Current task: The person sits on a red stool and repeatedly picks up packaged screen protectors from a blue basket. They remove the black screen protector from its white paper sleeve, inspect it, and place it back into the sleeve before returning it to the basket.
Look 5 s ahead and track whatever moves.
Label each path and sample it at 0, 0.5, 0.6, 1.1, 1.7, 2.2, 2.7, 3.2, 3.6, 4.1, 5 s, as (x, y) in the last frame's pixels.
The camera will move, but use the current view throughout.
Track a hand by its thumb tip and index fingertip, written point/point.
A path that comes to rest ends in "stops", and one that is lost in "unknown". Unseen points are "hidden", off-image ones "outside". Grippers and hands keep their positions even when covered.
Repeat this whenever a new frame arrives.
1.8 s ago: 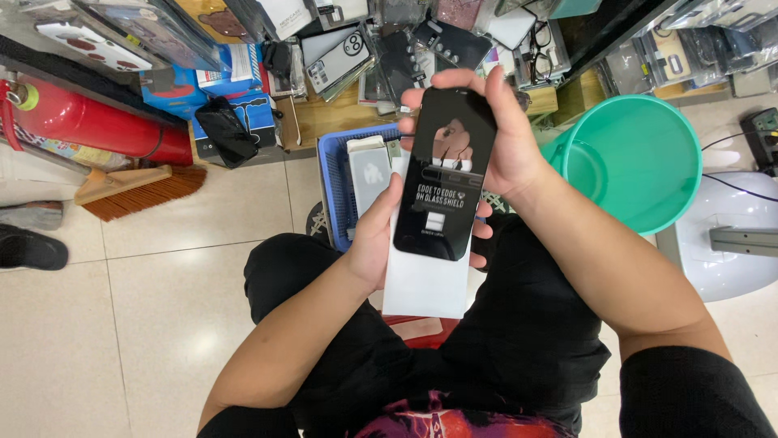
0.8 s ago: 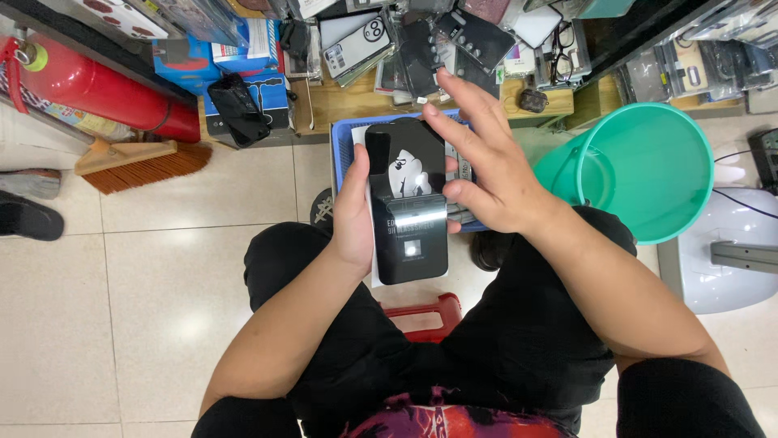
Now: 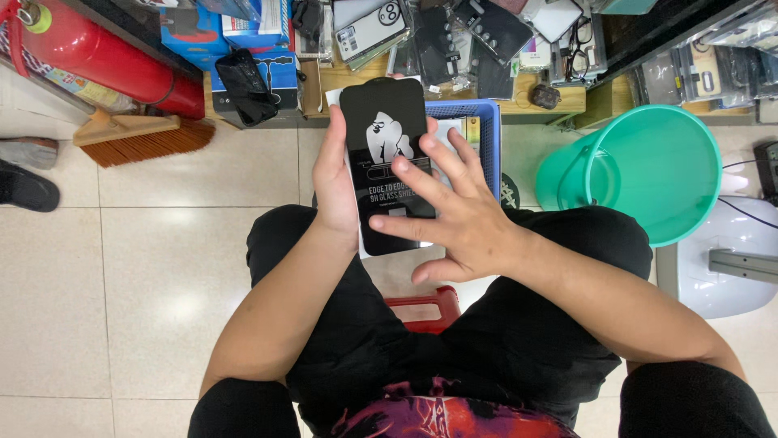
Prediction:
black glass screen protector: (388, 168) (379, 159) (391, 165) (416, 183) (387, 163) (432, 206) (421, 189) (387, 160) (427, 203) (431, 208) (428, 187)
white paper sleeve: (355, 201) (348, 198) (357, 198) (379, 230) (358, 213) (387, 265) (380, 245) (337, 97) hidden hidden (390, 221)
left hand: (335, 105)/(405, 88) (320, 102)/(415, 109) (338, 106)/(413, 98) (373, 123)/(427, 109) (332, 105)/(414, 103) (402, 149)/(425, 132) (382, 124)/(453, 138) (331, 104)/(419, 116) (391, 134)/(447, 132) (404, 147)/(437, 129) (386, 129)/(456, 134)
right hand: (419, 284)/(374, 223) (429, 310)/(373, 254) (442, 260)/(395, 191) (424, 259)/(386, 190) (410, 306)/(363, 249) (451, 217)/(407, 143) (495, 113)/(485, 109) (399, 303)/(360, 251) (444, 239)/(404, 172) (442, 234)/(421, 145) (485, 184)/(466, 91)

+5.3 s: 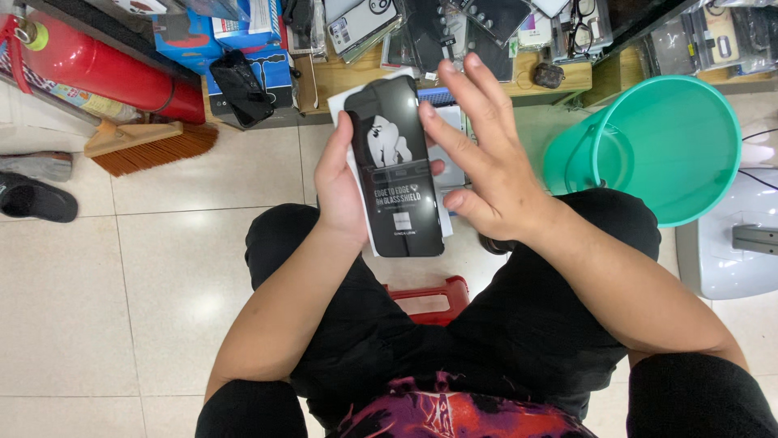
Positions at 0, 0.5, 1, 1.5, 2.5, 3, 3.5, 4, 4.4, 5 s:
black glass screen protector: (394, 168) (353, 143) (326, 129) (348, 135) (350, 139) (373, 150) (424, 196) (431, 174) (439, 161) (497, 139)
white paper sleeve: (362, 201) (318, 161) (364, 198) (355, 208) (355, 206) (365, 205) (400, 185) (417, 158) (419, 149) (387, 142)
left hand: (343, 115)/(412, 105) (290, 98)/(368, 80) (252, 102)/(276, 59) (264, 107)/(293, 58) (276, 100)/(301, 63) (333, 102)/(348, 61) (440, 182)/(434, 102) (463, 193)/(431, 95) (470, 187)/(409, 90) (393, 137)/(375, 70)
right hand: (455, 202)/(420, 111) (450, 244)/(397, 164) (456, 266)/(398, 194) (438, 265)/(386, 204) (439, 277)/(386, 212) (435, 281)/(381, 225) (461, 215)/(411, 152) (470, 177)/(438, 107) (448, 162)/(434, 91) (575, 74)/(470, 58)

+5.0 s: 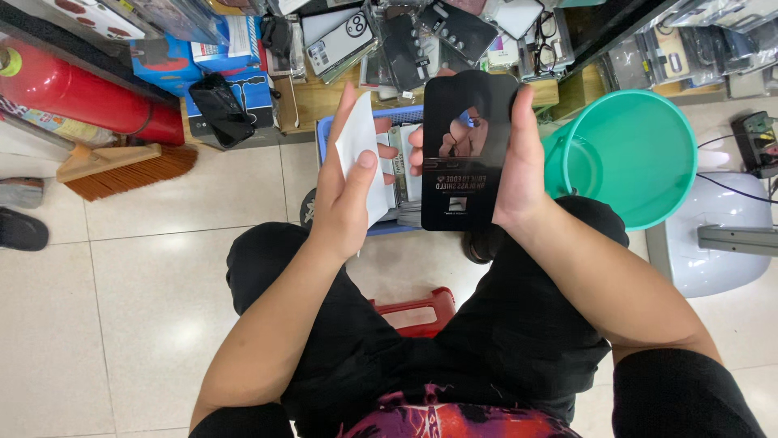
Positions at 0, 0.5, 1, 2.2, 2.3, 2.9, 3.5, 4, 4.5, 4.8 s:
black glass screen protector: (467, 152) (465, 157) (464, 152) (459, 159) (458, 160) (442, 162) (361, 137) (369, 143) (416, 163) (448, 140)
white paper sleeve: (362, 158) (372, 160) (376, 162) (373, 157) (370, 155) (374, 148) (377, 233) (378, 240) (402, 178) (413, 171)
left hand: (367, 153)/(349, 90) (367, 150)/(377, 101) (365, 150)/(379, 106) (365, 151)/(375, 106) (365, 151)/(373, 104) (399, 166)/(378, 106) (336, 142)/(390, 119) (335, 160)/(400, 136) (413, 192)/(419, 126) (417, 182)/(428, 127)
right hand: (532, 91)/(438, 78) (529, 102)/(439, 132) (523, 88)/(434, 87) (517, 114)/(417, 118) (516, 120)/(418, 116) (488, 130)/(441, 73) (468, 119)/(447, 80) (452, 133)/(424, 100) (461, 182)/(472, 76) (451, 148)/(474, 70)

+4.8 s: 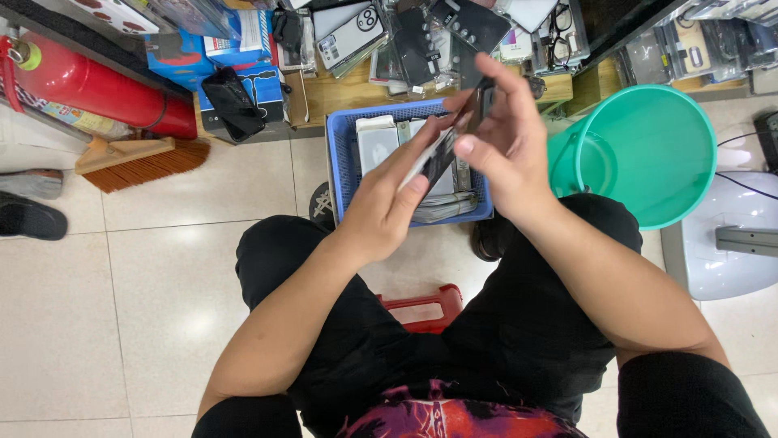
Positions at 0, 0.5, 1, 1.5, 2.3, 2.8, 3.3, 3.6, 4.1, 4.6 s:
black glass screen protector: (455, 134) (524, 98) (496, 99) (418, 126) hidden hidden hidden hidden hidden hidden
white paper sleeve: (419, 164) (401, 148) (410, 143) (401, 174) (368, 173) (370, 161) (409, 187) (384, 207) (372, 219) (324, 169)
left hand: (423, 176)/(435, 121) (390, 152)/(404, 142) (376, 152)/(400, 141) (410, 156)/(395, 173) (339, 119)/(349, 160) (369, 132)/(367, 158) (416, 160)/(389, 183) (401, 148)/(394, 174) (351, 139)/(356, 175) (253, 85)/(284, 104)
right hand: (458, 142)/(482, 62) (608, 71)/(572, 19) (541, 89)/(560, 35) (424, 166)/(424, 108) (381, 237)/(386, 245) (384, 224)/(379, 227) (468, 115)/(456, 137) (435, 138)/(431, 165) (420, 146)/(421, 168) (386, 195)/(386, 211)

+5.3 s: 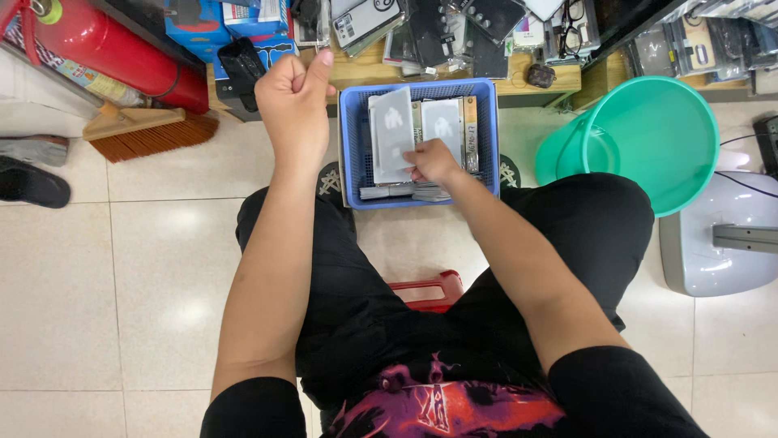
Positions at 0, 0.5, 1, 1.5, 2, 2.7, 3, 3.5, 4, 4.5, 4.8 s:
white paper sleeve: (391, 135) (385, 143) (388, 142) (386, 104) stops
white paper sleeve: (442, 128) (442, 128) (442, 128) (442, 128) (442, 133) (437, 129) (456, 69) (384, 124) (391, 178) (385, 187) (378, 194)
left hand: (325, 55)/(299, 99) (315, 58)/(325, 95) (329, 66)/(314, 108) (332, 73)/(319, 109) (347, 78)/(328, 114) (364, 83)/(359, 114) (359, 81)/(356, 100) (332, 77)/(390, 35) (331, 119)/(433, 110) (363, 176)/(439, 170) (351, 174)/(432, 174)
right hand: (404, 153)/(407, 162) (403, 165)/(414, 179) (408, 172)/(415, 178) (415, 169)/(419, 174) (427, 165)/(462, 149) (447, 138)/(446, 146) (468, 92)/(459, 103) (420, 160)/(412, 164) (406, 211)/(409, 233) (404, 231)/(402, 230) (407, 257)/(396, 242)

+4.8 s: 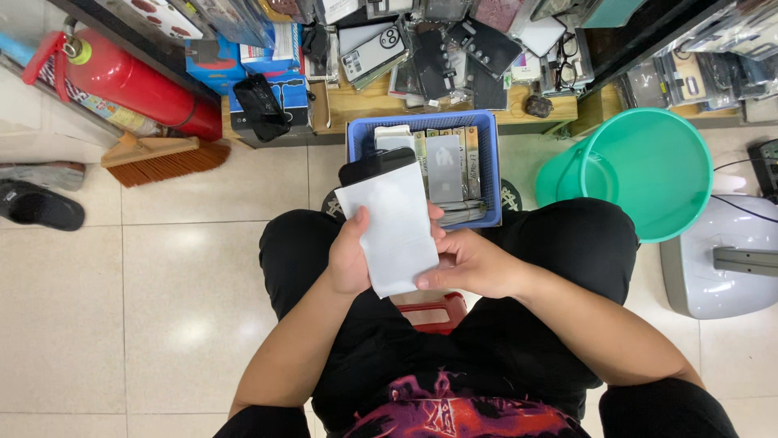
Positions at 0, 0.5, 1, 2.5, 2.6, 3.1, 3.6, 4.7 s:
black glass screen protector: (377, 164) (458, 153) (497, 75) (433, 166) (434, 167) (414, 158) (395, 147) (429, 178)
white paper sleeve: (391, 231) (446, 181) (452, 134) (426, 239) (426, 240) (383, 191) (368, 188) (392, 225)
left hand: (365, 210)/(440, 208) (458, 190)/(457, 151) (460, 146)/(455, 107) (399, 116)/(464, 125) (400, 116)/(463, 125) (377, 109)/(433, 104) (347, 101)/(419, 101) (397, 136)/(457, 141)
right hand: (416, 284)/(405, 270) (464, 179)/(466, 108) (513, 51)/(504, 17) (468, 151)/(456, 78) (464, 157)/(452, 86) (436, 250)/(401, 198) (421, 278)/(386, 235) (464, 203)/(450, 128)

